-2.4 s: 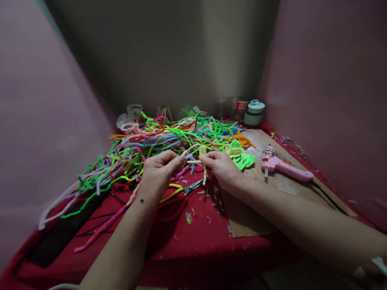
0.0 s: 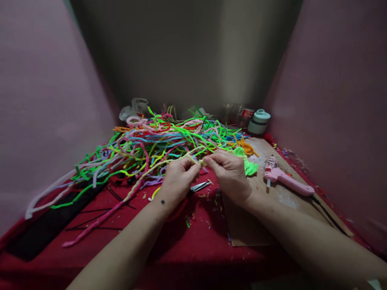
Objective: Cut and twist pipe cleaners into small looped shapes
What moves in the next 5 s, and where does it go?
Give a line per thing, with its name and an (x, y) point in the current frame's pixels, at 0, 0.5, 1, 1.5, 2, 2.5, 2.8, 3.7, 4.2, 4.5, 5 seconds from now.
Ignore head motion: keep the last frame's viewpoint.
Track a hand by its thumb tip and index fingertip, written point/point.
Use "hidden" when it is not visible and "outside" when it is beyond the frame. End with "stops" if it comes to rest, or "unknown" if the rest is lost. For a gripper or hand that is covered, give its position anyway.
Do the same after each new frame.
small looped pale yellow pipe cleaner: (201, 163) (201, 161) (203, 163) (203, 162) (204, 159) (205, 160) (207, 158) (207, 160) (206, 158) (205, 161) (210, 156)
left hand: (204, 165)/(199, 175) (201, 165)/(198, 172) (203, 168)/(200, 174) (202, 165)/(199, 173) (203, 167)/(201, 174) (202, 167)/(200, 165) (199, 167)/(201, 166) (201, 171)/(200, 176) (193, 158)/(196, 162) (200, 168)/(205, 182) (204, 167)/(202, 178)
right hand: (205, 159)/(204, 167) (206, 155)/(203, 153) (206, 155)/(207, 160) (207, 153)/(205, 163) (202, 160)/(204, 167) (202, 165)/(198, 166) (204, 165)/(204, 171) (206, 166)/(207, 171) (205, 163)/(205, 164) (204, 167)/(203, 169) (207, 163)/(208, 165)

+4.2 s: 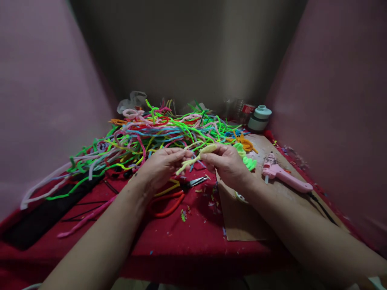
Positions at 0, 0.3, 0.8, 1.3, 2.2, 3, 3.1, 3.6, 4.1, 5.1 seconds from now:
small looped pale yellow pipe cleaner: (203, 152) (202, 155) (207, 150) (203, 158) (232, 152) hidden hidden hidden hidden hidden
long pale yellow pipe cleaner: (157, 157) (157, 157) (157, 157) (157, 157) (157, 157) (161, 155) (161, 155) (185, 165) (193, 163) (223, 193)
left hand: (190, 152)/(193, 157) (196, 161)/(201, 177) (201, 162)/(199, 173) (206, 168)/(200, 176) (233, 152)/(225, 156) (166, 157)/(165, 159) (164, 155)/(163, 159) (185, 164)/(184, 168) (196, 166)/(199, 170) (188, 142)/(191, 152)
right hand: (201, 157)/(201, 159) (200, 161)/(199, 163) (204, 157)/(205, 159) (204, 156)/(205, 166) (170, 214)/(189, 212) (173, 214)/(190, 219) (174, 212)/(191, 217) (193, 158)/(185, 157) (205, 145)/(200, 150) (198, 163)/(191, 168)

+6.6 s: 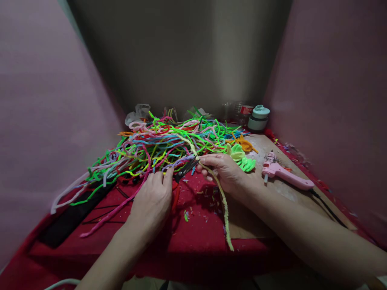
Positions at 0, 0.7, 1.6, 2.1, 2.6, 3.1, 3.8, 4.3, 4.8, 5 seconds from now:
long pale yellow pipe cleaner: (220, 188) (222, 191) (222, 190) (218, 198) (208, 209) (216, 198) (220, 196) (219, 196) (219, 200) (219, 200)
scissors with red and yellow handles: (178, 176) (180, 175) (162, 162) (160, 152) (166, 154) (161, 158) (178, 175) (176, 175) (178, 178) (180, 178)
left hand: (162, 185)/(171, 170) (164, 184)/(171, 171) (177, 175)/(174, 171) (184, 161)/(177, 154) (187, 163)/(181, 156) (176, 168)/(173, 157) (171, 190)/(173, 171) (163, 189)/(169, 171) (166, 192)/(171, 174) (167, 192)/(173, 176)
right hand: (201, 162)/(201, 163) (199, 167)/(200, 169) (197, 169)/(195, 168) (193, 184)/(191, 182) (190, 178)/(191, 178) (193, 168)/(196, 169) (198, 166)/(198, 166) stops

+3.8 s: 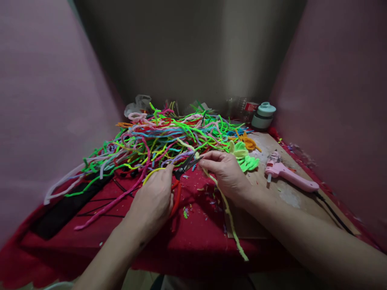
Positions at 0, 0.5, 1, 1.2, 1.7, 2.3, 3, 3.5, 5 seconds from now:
long pale yellow pipe cleaner: (223, 195) (222, 195) (222, 199) (222, 199) (222, 200) (223, 201) (224, 203) (225, 207) (219, 206)
scissors with red and yellow handles: (178, 171) (176, 171) (179, 173) (180, 174) (182, 175) (181, 174) (184, 174) (175, 158) (167, 152)
left hand: (170, 186)/(174, 166) (162, 184)/(169, 166) (165, 188)/(171, 169) (167, 188)/(173, 171) (166, 191)/(173, 183) (166, 187)/(172, 180) (170, 184)/(175, 182) (185, 171)/(183, 163) (188, 164)/(178, 153)
right hand: (201, 163)/(201, 163) (200, 163)/(200, 161) (198, 164)/(201, 161) (199, 164)/(202, 161) (199, 164)/(203, 162) (199, 166)/(202, 165) (200, 166)/(205, 167) (195, 169)/(197, 167) (194, 174)/(197, 171)

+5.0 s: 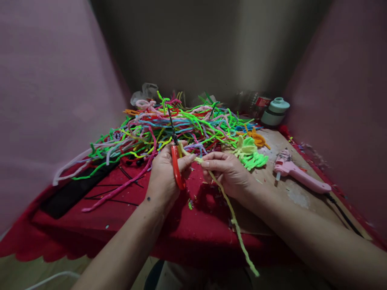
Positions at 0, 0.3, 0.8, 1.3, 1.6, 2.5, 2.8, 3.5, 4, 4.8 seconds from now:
long pale yellow pipe cleaner: (227, 200) (227, 201) (225, 200) (232, 196) (235, 196) (235, 196) (236, 196) (238, 194) (233, 198) (230, 198)
scissors with red and yellow handles: (175, 141) (176, 141) (180, 155) (184, 151) (184, 161) (186, 166) (184, 168) (179, 162) (186, 165) (185, 167)
left hand: (198, 155)/(186, 144) (197, 156)/(189, 145) (196, 160)/(193, 154) (186, 168)/(187, 149) (179, 173)/(190, 155) (175, 176)/(186, 159) (171, 177)/(183, 161) (173, 173)/(181, 164) (182, 177)/(189, 158) (172, 179)/(182, 159)
right hand: (203, 165)/(205, 162) (203, 167)/(204, 164) (204, 165)/(205, 164) (210, 154)/(206, 154) (212, 155)/(208, 156) (212, 162)/(207, 161) (208, 161)/(207, 162) (209, 155)/(210, 160) (210, 157)/(209, 159) (210, 161)/(210, 155)

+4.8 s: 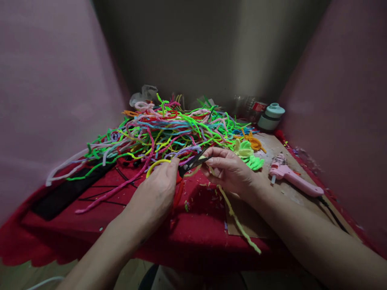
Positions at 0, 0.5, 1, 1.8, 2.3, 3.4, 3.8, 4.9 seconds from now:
long pale yellow pipe cleaner: (226, 200) (226, 201) (225, 202) (225, 202) (225, 201) (225, 199) (227, 200) (227, 191)
scissors with red and yellow handles: (183, 169) (183, 170) (184, 170) (170, 157) (175, 152) (185, 166) stops
left hand: (169, 181)/(179, 161) (167, 182)/(178, 163) (170, 182)/(179, 167) (186, 168)/(183, 160) (195, 171)/(192, 160) (195, 155)/(195, 153) (207, 148)/(207, 152) (192, 149)/(188, 149)
right hand: (207, 163)/(207, 158) (206, 164)/(206, 160) (205, 163)/(206, 161) (204, 163)/(206, 163) (206, 164)/(207, 161) (206, 155)/(209, 154) (206, 154)/(210, 156) (203, 158)/(206, 162)

